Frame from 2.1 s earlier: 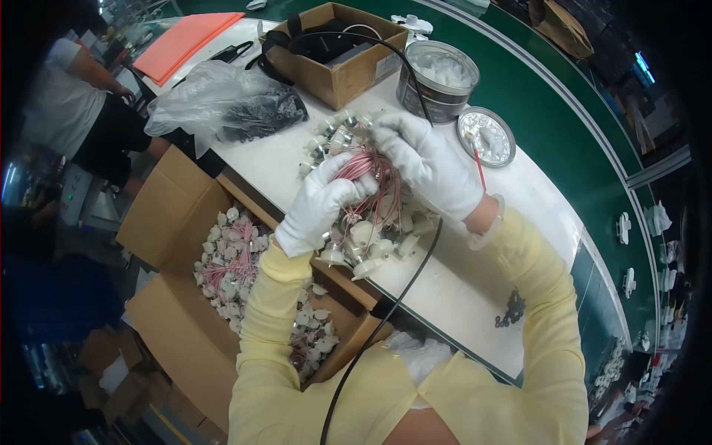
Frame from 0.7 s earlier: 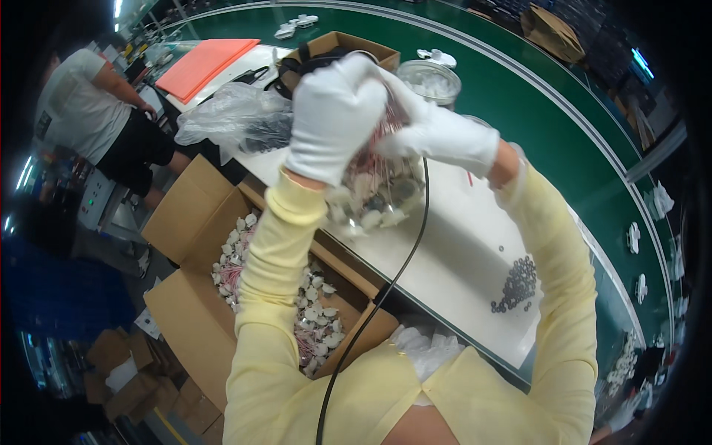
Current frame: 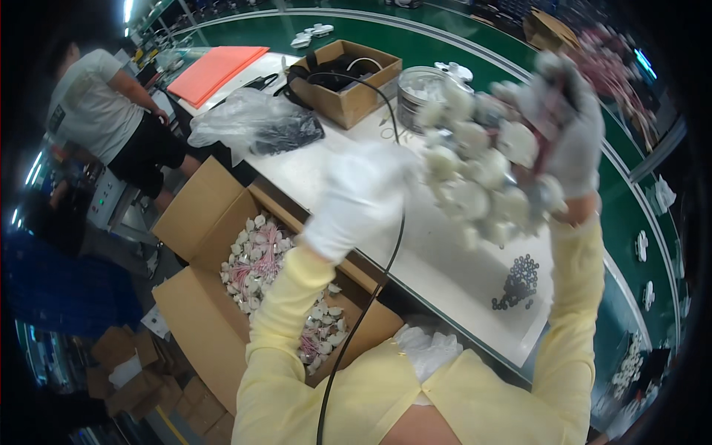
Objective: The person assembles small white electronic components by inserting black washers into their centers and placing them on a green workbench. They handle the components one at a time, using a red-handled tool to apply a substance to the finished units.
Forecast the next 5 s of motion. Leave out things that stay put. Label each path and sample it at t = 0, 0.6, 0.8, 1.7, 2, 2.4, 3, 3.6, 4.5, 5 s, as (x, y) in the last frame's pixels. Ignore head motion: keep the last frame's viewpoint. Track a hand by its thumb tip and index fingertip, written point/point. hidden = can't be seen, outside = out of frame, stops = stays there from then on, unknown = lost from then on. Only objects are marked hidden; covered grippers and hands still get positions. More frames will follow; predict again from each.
bundle of white motors with pink wires: (501, 150) (421, 184) (382, 175) (391, 158) (386, 153) (390, 164) (392, 166) (393, 167) (422, 163) (403, 164)
left hand: (407, 186)/(415, 170) (317, 164)/(311, 166) (336, 151)/(336, 141) (400, 204)/(388, 161) (407, 210)/(408, 176) (364, 195)/(362, 166) (414, 318)/(398, 315) (424, 228)/(428, 215) (437, 145)/(430, 103) (400, 78)/(377, 45)
right hand: (566, 63)/(538, 55) (422, 123)/(410, 131) (380, 126)/(365, 125) (453, 152)/(440, 130) (420, 198)/(420, 171) (423, 204)/(427, 184) (426, 211)/(424, 183) (426, 145)/(431, 131) (447, 91)/(448, 99) (585, 206)/(575, 191)

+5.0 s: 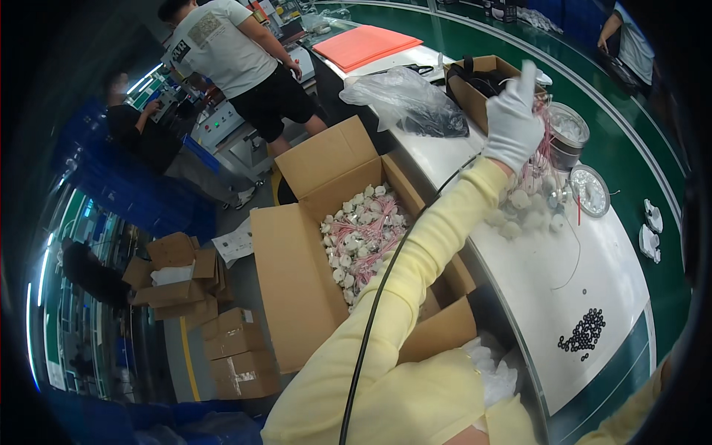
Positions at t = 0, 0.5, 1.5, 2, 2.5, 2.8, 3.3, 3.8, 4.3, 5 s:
bundle of white motors with pink wires: (528, 184) (523, 186) (563, 222) (516, 176) (515, 178) (516, 188) (546, 219) stops
small white wired motor: hidden hidden hidden outside (598, 435) (600, 401) (599, 386) (585, 380) (585, 366) (574, 379)
small white wired motor: hidden hidden hidden hidden hidden hidden hidden (540, 288) (530, 293) (526, 295)
left hand: (541, 109)/(529, 73) (548, 102)/(539, 68) (629, 130)/(645, 101) (573, 216)/(584, 192) (559, 234)/(558, 216) (566, 227)/(568, 215) (553, 271)/(569, 264) (533, 292)/(560, 268) (526, 295)/(552, 273) (524, 297)/(550, 270)
right hand: (657, 271)/(653, 256) (596, 361)/(594, 348) unknown

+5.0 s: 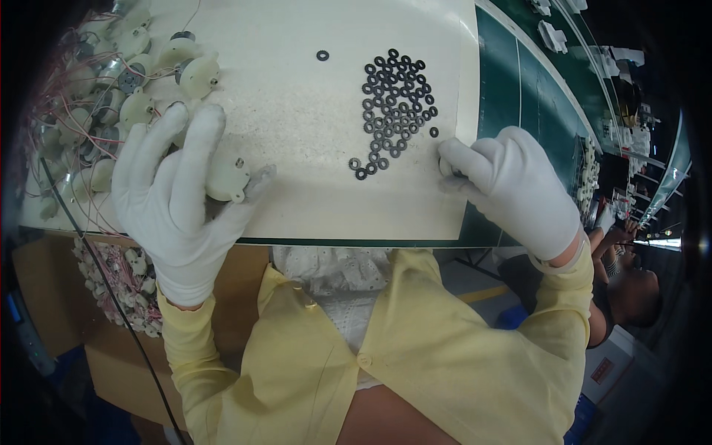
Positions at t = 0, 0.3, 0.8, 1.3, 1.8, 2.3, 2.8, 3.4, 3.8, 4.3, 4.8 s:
small white wired motor: (449, 166) (464, 155) (476, 146) (476, 145) (504, 129) (538, 91) stops
small white wired motor: (226, 178) (224, 175) (208, 187) (213, 197) (302, 248) (446, 230) (524, 219) (461, 137) (463, 136) (465, 136) (458, 143)
small white wired motor: hidden hidden hidden (186, 120) (186, 120) (186, 120) (230, 138) (232, 143) (231, 145) (232, 145) (235, 151)
left hand: (236, 170)/(211, 107) (239, 163)/(213, 105) (242, 174)/(190, 112) (244, 190)/(194, 124) (308, 243)/(290, 165) (377, 260)/(407, 195) (228, 131)/(222, 94) (229, 133)/(234, 88) (229, 132)/(235, 88) (240, 130)/(234, 96) (233, 132)/(235, 90)
right hand: (461, 182)/(458, 163) (459, 149)/(454, 139) (494, 150)/(499, 136) (512, 154)/(525, 125) (498, 141)/(505, 136) (437, 354)/(441, 311) (535, 238)/(512, 200) (448, 154)/(463, 124) (478, 152)/(465, 125) (456, 138)/(456, 122) (458, 146)/(452, 123)

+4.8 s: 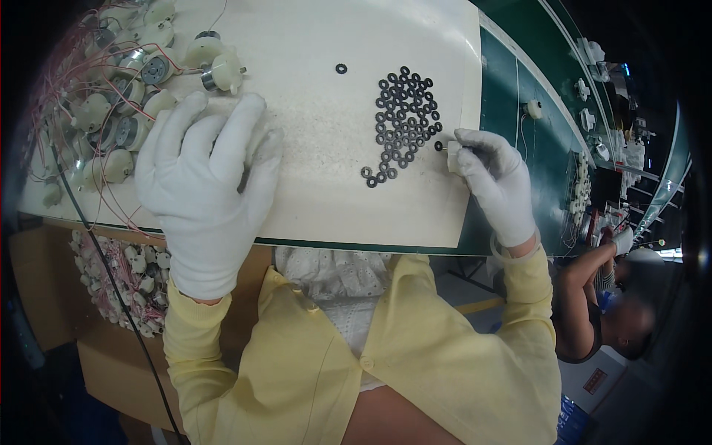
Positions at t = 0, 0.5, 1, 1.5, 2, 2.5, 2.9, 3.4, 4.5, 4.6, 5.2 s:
small white wired motor: (458, 157) (457, 160) (458, 158) (470, 175) (533, 123) stops
small white wired motor: (251, 154) (254, 151) (254, 146) (248, 163) (283, 207) (576, 268) (469, 164) (458, 144) (454, 144) (453, 143) (492, 195)
small white wired motor: (224, 72) (224, 72) (224, 72) (224, 72) (224, 72) (224, 72) (284, 122) (276, 148) stops
left hand: (250, 136)/(258, 95) (254, 137)/(259, 95) (253, 139)/(260, 88) (249, 154)/(249, 103) (287, 222)/(261, 123) (266, 137)/(294, 88) (273, 123)/(276, 91) (263, 156)/(280, 93) (269, 155)/(286, 94) (268, 154)/(286, 94) (267, 153)/(288, 103)
right hand: (458, 160)/(453, 137) (451, 172)/(454, 148) (456, 157)/(459, 144) (464, 176)/(472, 161) (450, 207)/(482, 160) (596, 272)/(566, 226) (463, 166)/(466, 153) (459, 151)/(457, 132) (471, 154)/(463, 146) (471, 154)/(464, 146) (499, 205)/(503, 180)

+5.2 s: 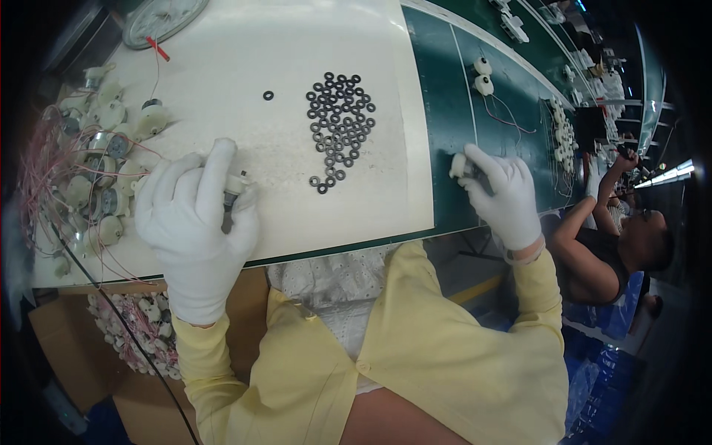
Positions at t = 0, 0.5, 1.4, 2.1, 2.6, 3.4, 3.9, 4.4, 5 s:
small white wired motor: (463, 167) (483, 143) (490, 99) stops
small white wired motor: (234, 186) (233, 185) (247, 195) (443, 166) (491, 159) (400, 104) (384, 100) (396, 118) (439, 118)
small white wired motor: (152, 118) (152, 118) (152, 118) (152, 118) hidden hidden hidden (228, 190) (251, 215)
left hand: (227, 188)/(228, 141) (235, 187)/(227, 141) (247, 199)/(247, 152) (283, 146)/(284, 85) (218, 167)/(208, 140) (261, 192)/(251, 164) (264, 194)/(253, 158) (262, 193)/(253, 159) (262, 202)/(253, 165)
right hand: (473, 174)/(467, 148) (491, 136)/(489, 126) (492, 114)/(498, 106) (469, 116)/(391, 139) (503, 128)/(470, 149) (405, 107)/(393, 87) (397, 107)/(379, 83) (420, 131)/(406, 116) (485, 178)/(455, 154)

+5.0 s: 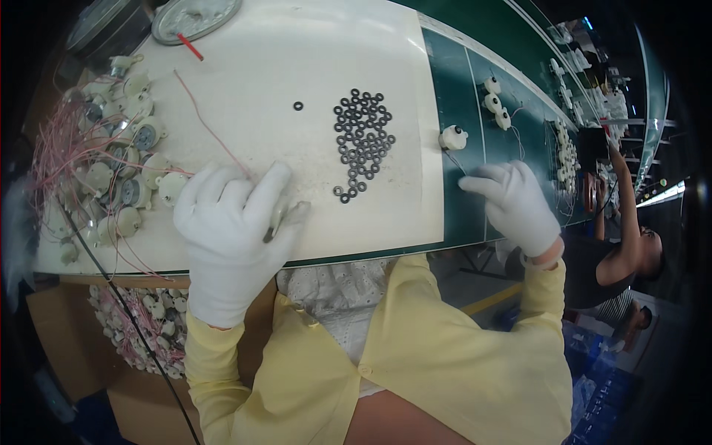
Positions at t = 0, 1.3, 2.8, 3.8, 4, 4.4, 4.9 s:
small white wired motor: (453, 138) (492, 123) stops
small white wired motor: (276, 217) (486, 214) (426, 159) (426, 166) (427, 163) (422, 166) (421, 179)
small white wired motor: (174, 188) (182, 197) (231, 196) stops
left hand: (285, 206)/(281, 170) (198, 188)/(182, 158) (237, 190)/(228, 167) (246, 188)/(228, 167) (247, 188)/(228, 168) (249, 187)/(230, 167) (241, 190)/(227, 167)
right hand: (491, 195)/(465, 172) (489, 212)/(465, 185) (418, 166)/(422, 152) (426, 162)/(427, 154) (429, 157)/(430, 150) (424, 169)/(425, 152) (427, 183)/(423, 167)

